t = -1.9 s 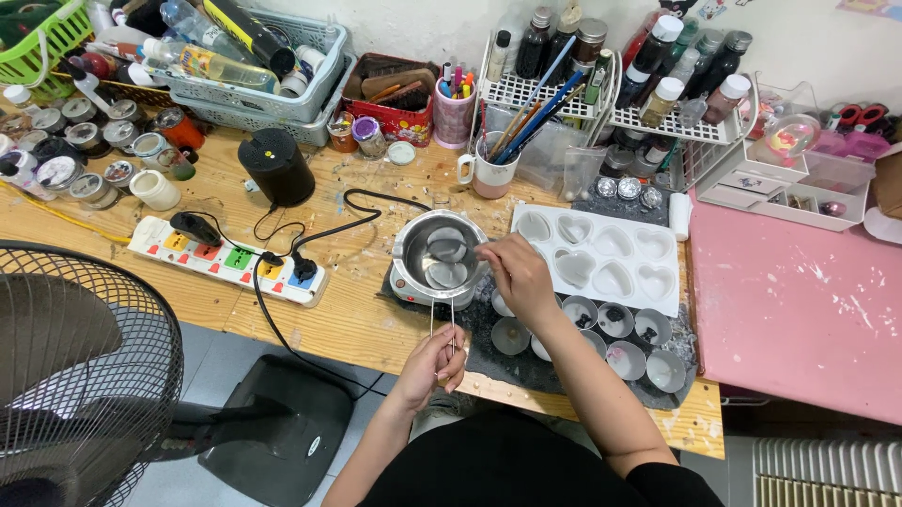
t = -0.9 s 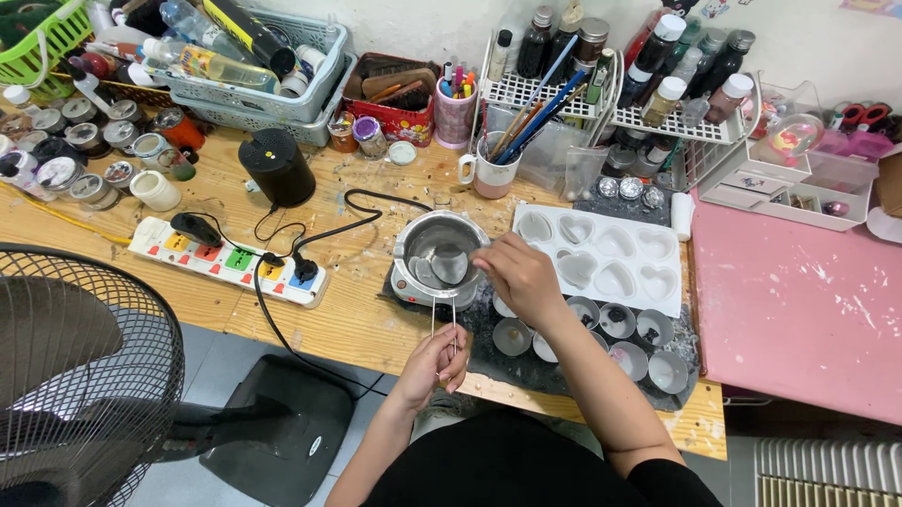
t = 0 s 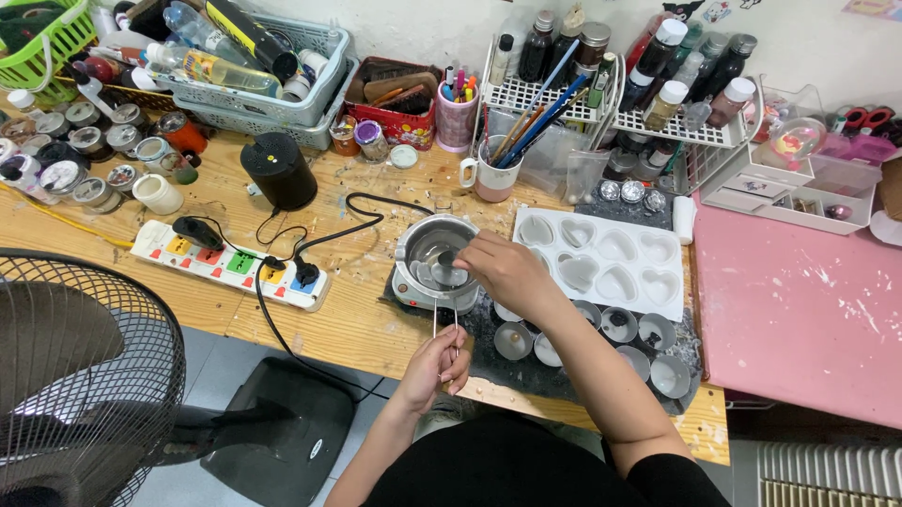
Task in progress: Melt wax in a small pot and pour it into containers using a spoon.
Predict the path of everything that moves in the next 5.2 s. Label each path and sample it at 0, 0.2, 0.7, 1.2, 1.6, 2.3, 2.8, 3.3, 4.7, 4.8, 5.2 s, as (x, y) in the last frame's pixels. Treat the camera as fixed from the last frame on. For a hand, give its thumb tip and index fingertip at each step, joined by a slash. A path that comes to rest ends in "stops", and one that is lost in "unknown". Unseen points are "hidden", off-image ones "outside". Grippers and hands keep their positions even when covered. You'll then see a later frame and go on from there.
metal spoon: (451, 259) (447, 257) (455, 265) (449, 265) (462, 257) (470, 254) (480, 254) (479, 251) (485, 255) (484, 257) (472, 260)
right hand: (458, 268)/(465, 263) (450, 258)/(459, 253) (463, 269)/(468, 262) (456, 267)/(458, 262) (468, 260)/(475, 256) (475, 262)/(478, 254) (510, 242)/(502, 249) (509, 233)/(497, 242) (512, 247)/(501, 248) (501, 254)/(496, 250) (480, 274)/(480, 264)

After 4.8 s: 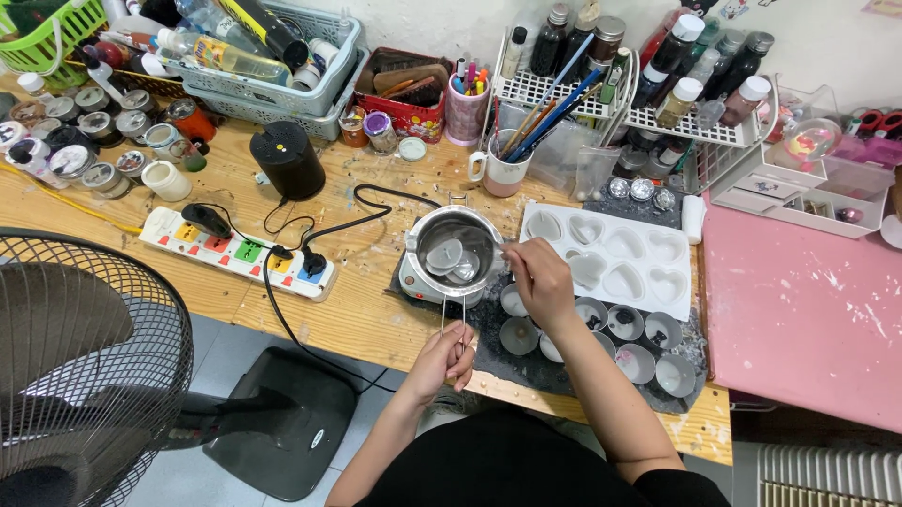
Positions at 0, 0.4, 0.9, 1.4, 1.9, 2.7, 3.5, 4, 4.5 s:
metal spoon: (493, 253) (481, 256) (469, 272) (480, 266) (478, 254) (478, 262) (452, 260) (477, 262) (483, 250)
right hand: (510, 251)/(505, 246) (489, 270)/(488, 261) (483, 274)/(485, 270) (493, 262)/(501, 261) (489, 263)/(493, 257) (494, 263)/(497, 262) (473, 269)/(474, 261) (498, 258)/(499, 255) (497, 261)/(498, 256)

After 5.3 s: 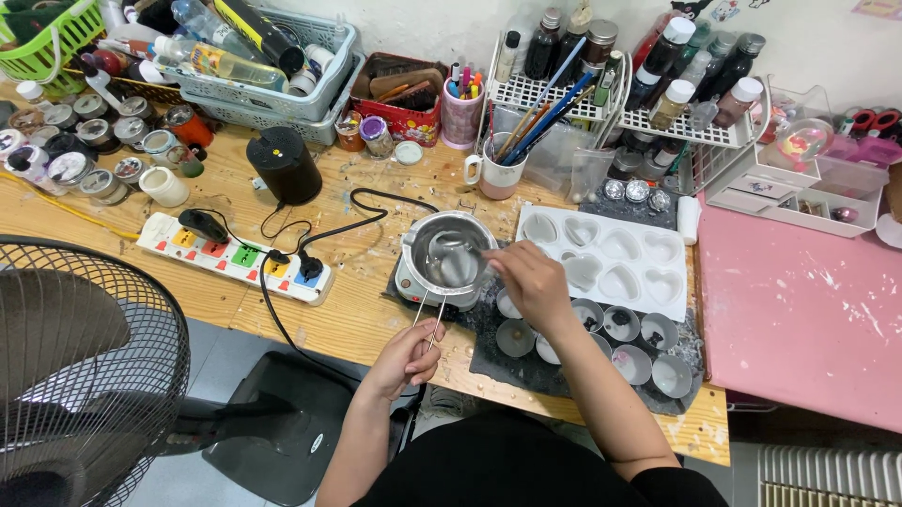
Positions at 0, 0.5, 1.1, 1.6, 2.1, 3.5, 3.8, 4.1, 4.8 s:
metal spoon: (469, 249) (455, 275) (474, 254) (468, 263) (480, 252) (472, 263) (463, 268) (472, 265) (477, 253)
left hand: (428, 322)/(436, 338) (426, 324)/(437, 341) (424, 323)/(436, 341) (426, 324)/(438, 341) (427, 324)/(438, 342) (447, 329)/(459, 340) stops
right hand: (488, 266)/(487, 259) (468, 277)/(468, 271) (485, 257)/(489, 255) (487, 261)/(482, 257) (492, 257)/(495, 255) (491, 277)/(489, 264) (483, 287)/(482, 275) (490, 288)/(489, 275) (495, 263)/(493, 258)

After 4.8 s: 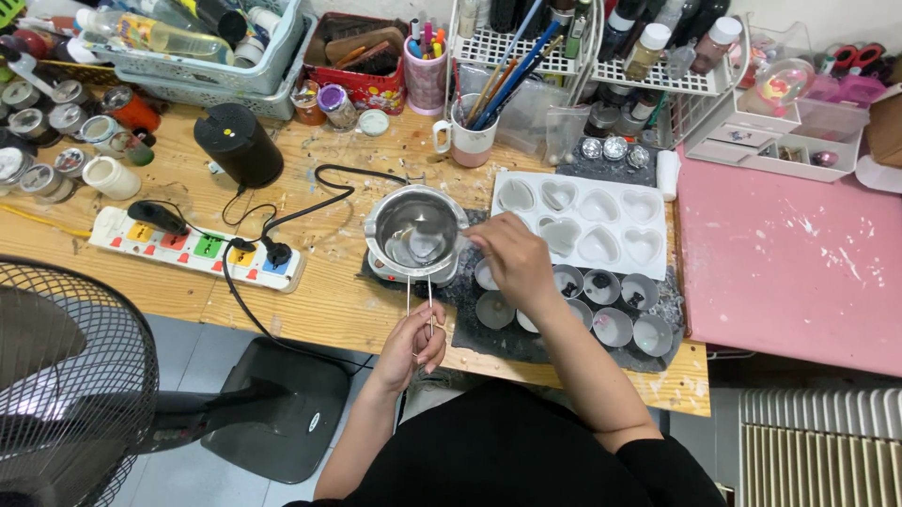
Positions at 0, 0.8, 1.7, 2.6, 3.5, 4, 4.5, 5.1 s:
metal spoon: (452, 230) (434, 250) (442, 225) (445, 246) (461, 235) stops
translucent heart-shaped wax piece: (560, 237) (560, 237) (560, 237) (560, 237) (567, 238) (597, 259) (598, 250) (595, 250)
left hand: (426, 310)/(440, 322) (424, 309)/(438, 322) (420, 308)/(436, 321) (407, 306)/(428, 312) (422, 324)/(444, 309) (539, 307)/(553, 310) (595, 241)/(582, 243) (593, 250)/(577, 255)
right hand: (470, 240)/(468, 235) (449, 253)/(449, 246) (453, 239)/(455, 228) (463, 250)/(460, 241) (569, 254)/(573, 236) (593, 266)/(589, 250) (613, 240)/(603, 255) (601, 249)/(585, 257)

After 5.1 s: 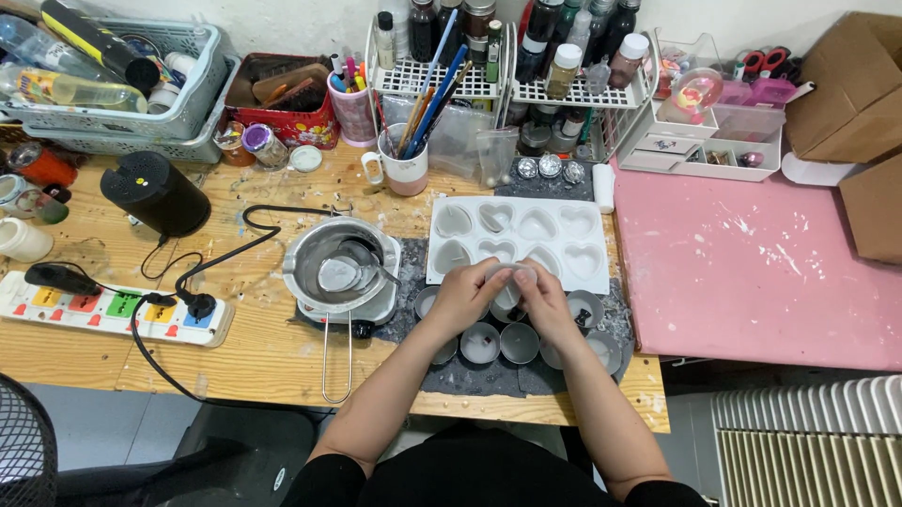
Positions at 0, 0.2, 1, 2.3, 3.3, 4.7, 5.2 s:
metal spoon: (378, 268) (378, 268) (378, 268) (367, 277) (355, 279) (363, 290) (355, 303)
translucent heart-shaped wax piece: (509, 275) (508, 286) (521, 260) (470, 270) stops
left hand: (509, 274)/(499, 280) (509, 284)/(503, 292) (484, 275)/(495, 273) (356, 349)/(376, 354) stops
right hand: (522, 271)/(510, 280) (517, 286)/(512, 292) (538, 259)/(529, 274) (380, 281)/(368, 270) (362, 290)/(357, 283) (376, 287)/(366, 282) (371, 313)/(364, 305)

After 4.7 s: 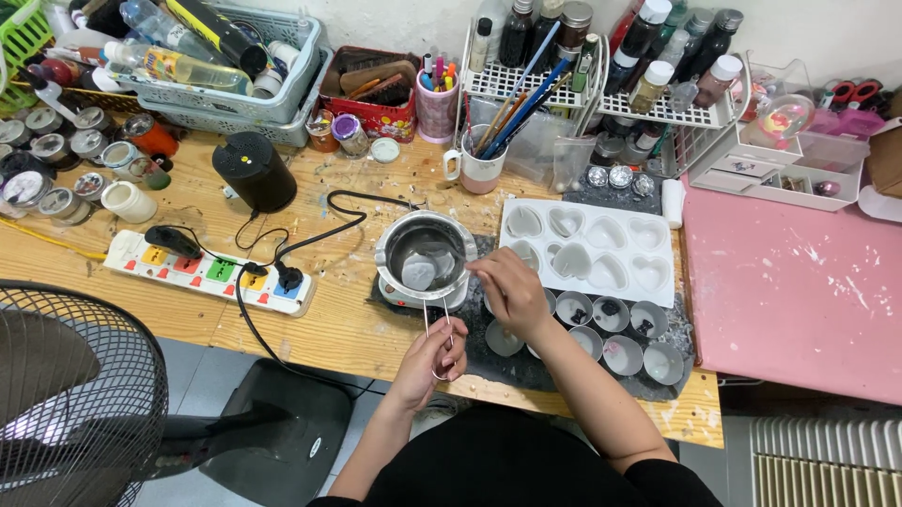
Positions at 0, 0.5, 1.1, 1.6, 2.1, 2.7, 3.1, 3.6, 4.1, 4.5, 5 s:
metal spoon: (458, 272) (450, 283) (443, 268) (449, 270) (446, 276) (441, 273) (450, 273) (457, 246) (442, 276) (442, 276) (471, 265)
right hand: (480, 270)/(472, 264) (473, 294)/(469, 286) (451, 277)/(451, 270) (460, 279)/(457, 271) (459, 282)/(456, 275) (456, 276)/(450, 268) (463, 277)/(465, 273) (485, 247)/(475, 243) (461, 277)/(458, 273) (469, 273)/(463, 272) (493, 256)/(485, 260)

